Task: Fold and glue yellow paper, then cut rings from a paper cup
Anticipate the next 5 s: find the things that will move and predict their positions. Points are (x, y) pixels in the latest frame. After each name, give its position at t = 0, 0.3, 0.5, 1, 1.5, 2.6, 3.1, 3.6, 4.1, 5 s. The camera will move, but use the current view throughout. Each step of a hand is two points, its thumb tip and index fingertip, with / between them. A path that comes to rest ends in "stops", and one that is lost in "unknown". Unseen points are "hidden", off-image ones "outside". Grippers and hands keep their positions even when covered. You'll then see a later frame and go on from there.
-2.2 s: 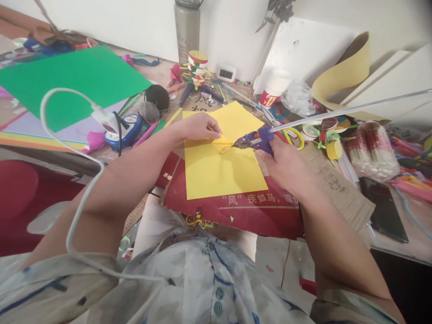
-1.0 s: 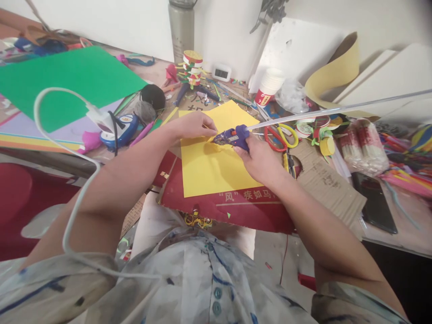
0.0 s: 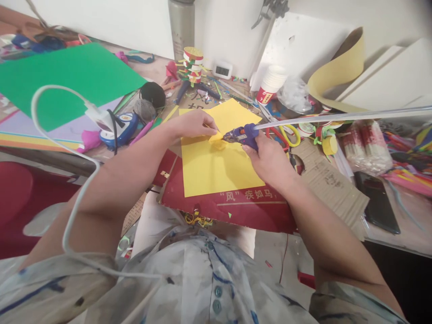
blue hot glue gun: (246, 135) (251, 136) (244, 138) (250, 136) (236, 137) (249, 136) (254, 134) (254, 134) (243, 136) (248, 135)
right hand: (245, 146)/(246, 133) (247, 147)/(250, 134) (240, 147)/(244, 137) (246, 145)/(249, 133) (235, 148)/(235, 137) (248, 146)/(248, 134) (251, 145)/(252, 133) (251, 145)/(252, 133) (243, 147)/(243, 134) (245, 145)/(246, 133)

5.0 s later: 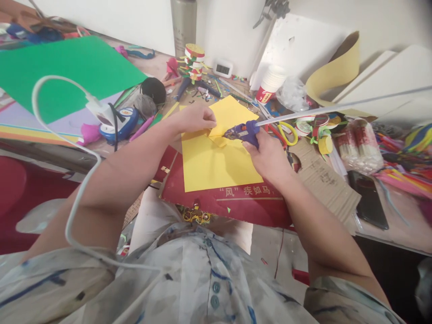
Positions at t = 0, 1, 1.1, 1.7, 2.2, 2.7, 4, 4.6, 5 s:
blue hot glue gun: (247, 132) (254, 135) (253, 137) (262, 134) (356, 151) (328, 167) (327, 171) stops
small folded yellow paper: (227, 116) (227, 118) (227, 118) (227, 118) (229, 118) (229, 119) (229, 120) (228, 119) (215, 124)
left hand: (212, 127)/(212, 129) (211, 128)/(212, 130) (212, 128)/(211, 130) (215, 126)/(212, 131) (218, 135)/(218, 133) (219, 139)/(222, 132) (207, 134)/(221, 123) (228, 153)/(229, 132) (218, 116)/(220, 116)
right hand: (245, 142)/(245, 131) (251, 146)/(251, 140) (249, 147)/(249, 144) (255, 146)/(264, 151) (340, 146)/(342, 159) (327, 163)/(334, 171) (215, 165)/(208, 146) (223, 155)/(228, 134) (219, 146)/(223, 121)

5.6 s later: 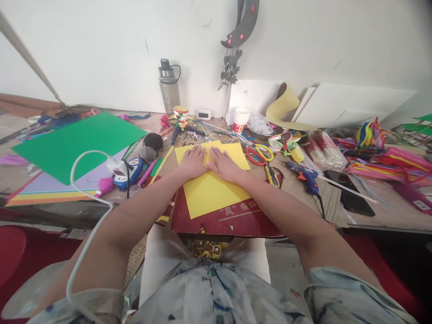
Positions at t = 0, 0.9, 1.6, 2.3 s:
small folded yellow paper: (205, 156) (203, 156) (204, 157) (195, 124)
left hand: (210, 163)/(204, 148) (213, 165)/(215, 152) (209, 155)/(205, 144) (182, 129)/(180, 129)
right hand: (205, 161)/(208, 148) (212, 164)/(212, 148) (214, 167)/(214, 156) (222, 159)/(226, 149)

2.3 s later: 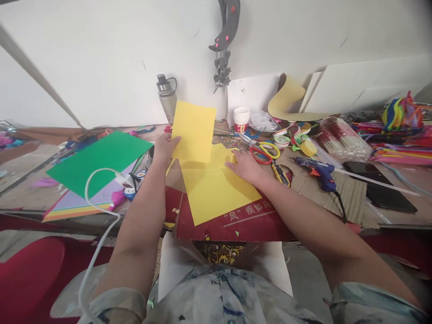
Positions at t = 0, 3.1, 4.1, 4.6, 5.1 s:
small folded yellow paper: (194, 131) (204, 182) stops
large yellow paper sheet: (217, 184) (219, 165) (227, 138) (227, 150) (220, 132)
left hand: (182, 137)/(180, 138) (204, 151)/(202, 150) unknown
right hand: (225, 162)/(228, 152) (242, 147)/(244, 143) (247, 130)/(244, 129) (245, 137)/(240, 136) (240, 142)/(242, 139)

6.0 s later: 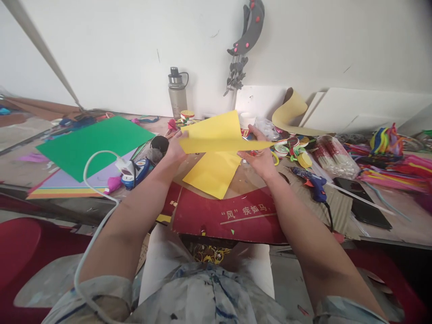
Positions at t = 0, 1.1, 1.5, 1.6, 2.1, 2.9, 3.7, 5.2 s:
large yellow paper sheet: (219, 138) (221, 144) (224, 144) (224, 144) (225, 145) (225, 143) (231, 139) (223, 153)
right hand: (234, 153)/(237, 146) (235, 150)/(242, 141) (240, 147)/(251, 138) (240, 147)/(254, 137) (238, 149)/(244, 146) (247, 139)/(253, 135) (248, 136)/(247, 144) (237, 141)/(242, 154)

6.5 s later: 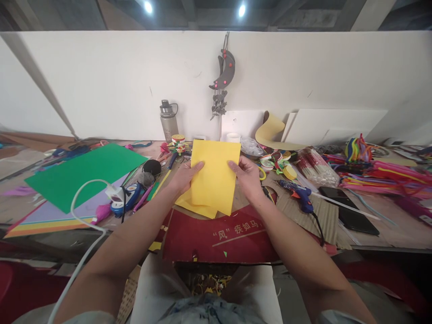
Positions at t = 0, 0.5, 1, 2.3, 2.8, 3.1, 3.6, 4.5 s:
large yellow paper sheet: (215, 176) (216, 179) (215, 180) (220, 189) (221, 195) (219, 195) (221, 198) (224, 182)
right hand: (227, 159)/(232, 167) (236, 154)/(239, 166) (235, 155)/(240, 168) (246, 156)/(245, 146) (234, 165)/(239, 165) (229, 171)/(236, 170) (230, 171)/(237, 171) (238, 159)/(245, 161)

